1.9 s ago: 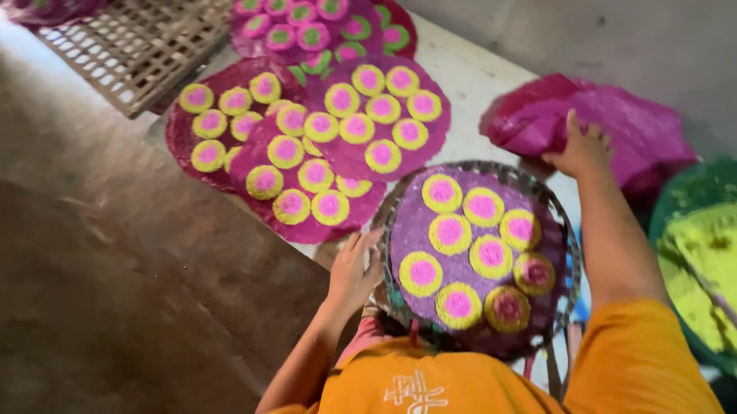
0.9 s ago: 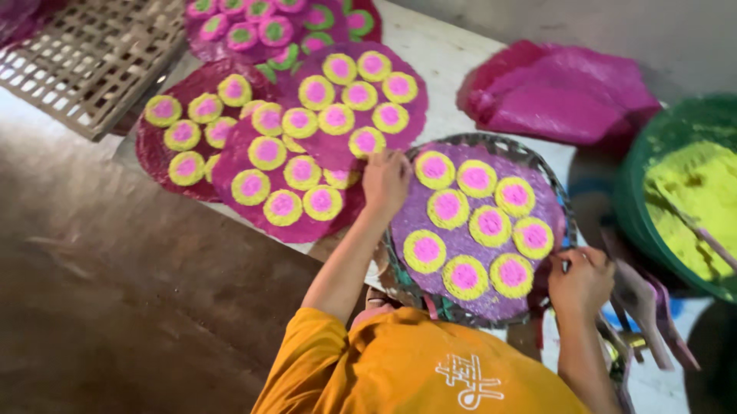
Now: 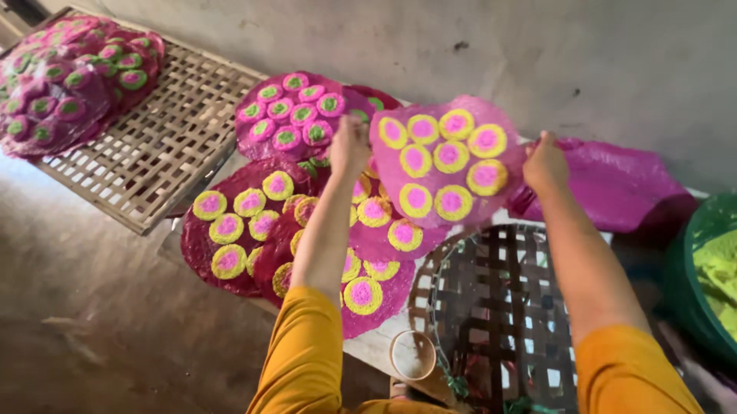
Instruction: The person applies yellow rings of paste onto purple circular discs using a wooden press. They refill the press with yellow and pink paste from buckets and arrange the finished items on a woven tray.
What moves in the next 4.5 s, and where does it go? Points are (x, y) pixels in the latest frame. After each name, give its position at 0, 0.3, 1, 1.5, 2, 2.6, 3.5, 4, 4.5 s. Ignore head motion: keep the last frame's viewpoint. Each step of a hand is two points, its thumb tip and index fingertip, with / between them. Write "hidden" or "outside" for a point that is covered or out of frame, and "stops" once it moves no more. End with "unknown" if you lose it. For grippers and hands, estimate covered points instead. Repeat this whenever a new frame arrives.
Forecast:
purple sheet with yellow and pink rounds: (447, 161) (417, 154) stops
stack of round magenta sheets: (605, 184) (605, 184) (584, 178) (598, 159) (628, 150) (526, 314) (528, 330) (522, 332) (536, 333)
single round purple sheet: hidden hidden hidden hidden hidden (573, 303) (594, 317) outside (544, 316)
left hand: (361, 127)/(358, 120) (310, 212)/(310, 212) (265, 306)/(257, 297) (278, 307)/(269, 296) (327, 287)/(322, 274) (438, 299)/(439, 291) (518, 324)/(498, 303) (439, 328)/(417, 308) (443, 344)/(424, 322)
right hand: (525, 143)/(541, 129) (507, 179)/(532, 147) (529, 194)/(515, 186) (606, 185)/(596, 167) outside (563, 400)/(558, 384) (633, 397)/(647, 388) outside (492, 369)/(486, 350)

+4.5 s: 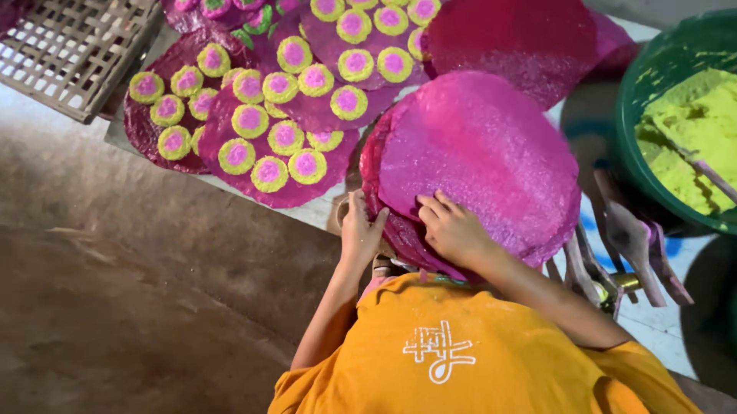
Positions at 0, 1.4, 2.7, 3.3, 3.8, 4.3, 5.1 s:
white ring mold: (351, 214) (404, 192) (403, 202) (403, 202) (407, 196) (417, 189) (425, 140)
wooden press with brass nozzle: (599, 282) (683, 255) (426, 167) (427, 174) (539, 139) (608, 171) (542, 280)
left hand: (386, 210)/(367, 191) (397, 220)/(403, 215) (323, 137)/(350, 144) (335, 138)/(358, 144) (423, 224)/(386, 163) (427, 216)/(392, 152) (504, 289)/(527, 262)
right hand: (431, 226)/(425, 210) (688, 329)/(681, 321) (458, 170)/(482, 187) (465, 172)/(487, 190) (600, 172)/(544, 178) (649, 214)/(590, 225) (597, 306)/(592, 255)

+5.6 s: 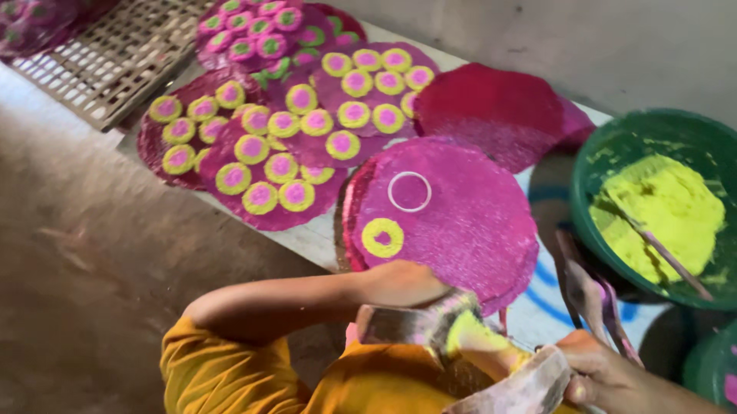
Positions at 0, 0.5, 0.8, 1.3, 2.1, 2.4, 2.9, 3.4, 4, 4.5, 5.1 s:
wooden press with brass nozzle: (484, 351) (518, 281) (525, 268) (506, 210) (576, 188) (577, 187) (510, 177) (466, 224) (435, 215) (433, 225) (422, 215)
paste spatula with pinkish handle: (656, 245) (656, 245) (656, 245) (631, 248) hidden hidden (669, 235) (505, 235) (517, 220) (487, 241) (483, 243)
left hand: (430, 305)/(435, 298) (486, 307)/(493, 312) (492, 298)/(499, 290) (515, 240)/(513, 234) (587, 216)/(584, 205) (586, 216)/(582, 207) (532, 184)/(527, 166) (483, 247)/(485, 219) (441, 234)/(439, 207) (442, 228)/(443, 194) (438, 216)/(423, 181)
right hand: (582, 388)/(541, 393) (614, 268)/(610, 244) (635, 302)/(606, 285) (651, 270)/(656, 253) (625, 237)/(622, 241) (612, 267)/(614, 267) outside/(712, 264) (520, 253)/(517, 242) (527, 237)/(512, 222) (466, 252)/(463, 239) (482, 253)/(476, 240)

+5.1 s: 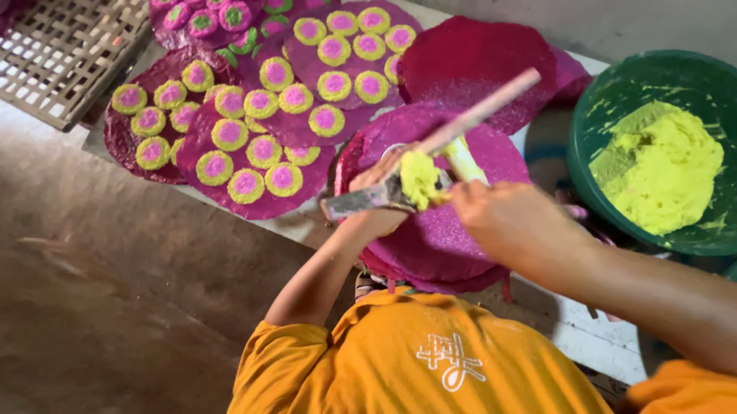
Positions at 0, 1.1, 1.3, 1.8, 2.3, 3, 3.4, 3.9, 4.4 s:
stack of round magenta sheets: (432, 200) (432, 200) (432, 200) (432, 200) (432, 200) (450, 193) stops
single round purple sheet: (440, 194) (440, 194) (440, 194) (440, 194) (440, 194) (456, 189) stops
white ring mold: (398, 161) (398, 161) (398, 161) (398, 161) (398, 161) (398, 161) (398, 161) (418, 208) (414, 212)
wooden press with brass nozzle: (415, 178) (414, 111) (407, 121) (477, 237) (457, 269) (536, 204) (527, 208) (527, 217) (465, 203)
paste spatula with pinkish handle: (484, 201) (478, 179) (645, 164) (655, 238) (655, 238) hidden hidden hidden hidden
left hand: (432, 177)/(412, 141) (422, 125)/(410, 96) (417, 158)/(413, 137) (458, 274)/(468, 243) (454, 291)/(456, 270) (368, 196)/(365, 177) (394, 227)/(389, 201) (421, 236)/(418, 209) (369, 149)/(395, 133)
right hand: (483, 212)/(476, 199) (508, 214)/(504, 203) (642, 193)/(656, 191) (537, 242)/(591, 170) (481, 285)/(502, 212) (541, 286)/(514, 247) (534, 281)/(508, 259) (543, 280)/(514, 268) (524, 212)/(514, 243)

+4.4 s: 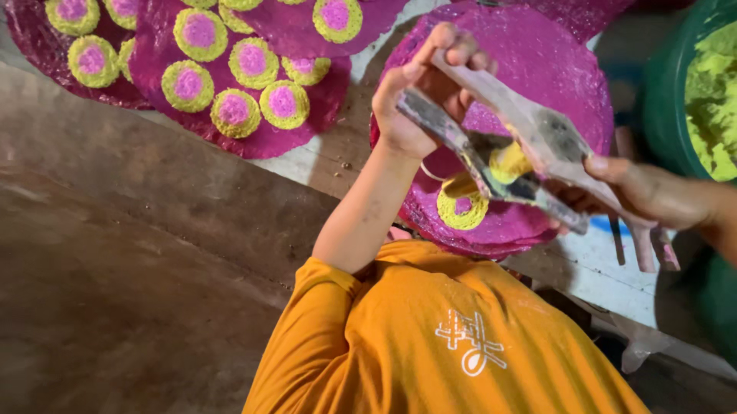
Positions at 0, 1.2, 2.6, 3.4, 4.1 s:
white ring mold: (444, 156) (444, 156) (450, 94) (441, 99) (441, 99)
wooden press with brass nozzle: (518, 149) (463, 122) (646, 147) (465, 67) (455, 55)
left hand: (402, 73)/(444, 48) (366, 43)/(384, 46) (446, 128)/(447, 39) outside outside
right hand: (584, 158)/(550, 186) (514, 145)/(524, 195) (706, 216)/(600, 199) (509, 78)/(514, 130) (494, 73)/(503, 107)

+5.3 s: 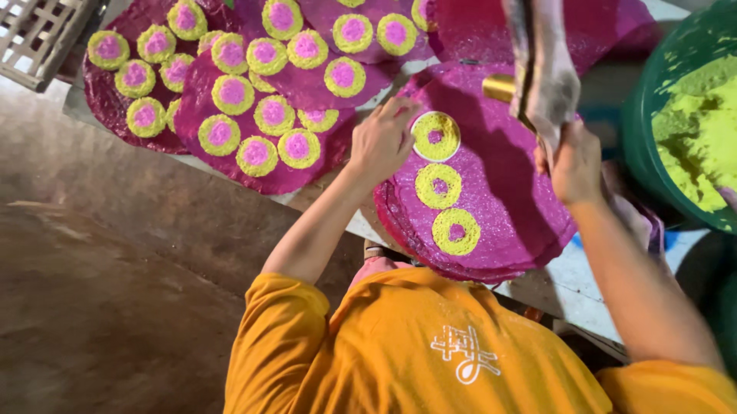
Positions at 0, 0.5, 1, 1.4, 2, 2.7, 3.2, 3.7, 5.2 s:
white ring mold: (435, 136) (436, 141) (435, 142) (434, 142) (455, 114) (499, 82) (499, 82) (499, 82) hidden
wooden press with brass nozzle: (539, 86) (605, 156) (614, 175) (614, 179) (634, 185) (567, 316) (577, 321) (631, 169) (465, 116)
paste spatula with pinkish handle: (728, 195) (728, 195) (728, 195) (728, 195) (728, 195) (728, 195) (728, 195) (728, 195) (567, 144)
left hand: (409, 131)/(422, 105) (413, 166)/(433, 135) (419, 157)/(437, 134) (423, 148)/(443, 121) (442, 143)/(461, 69) (527, 318)/(545, 298) (519, 274)/(520, 262) (561, 212)/(585, 198) (484, 135)/(477, 69)
right hand: (578, 119)/(542, 145) (627, 209)/(571, 193) (634, 231)/(580, 205) (632, 236)/(580, 211) (645, 249)/(590, 214) (647, 382)/(656, 300) (729, 377)/(645, 352) outside (594, 162)/(584, 148)

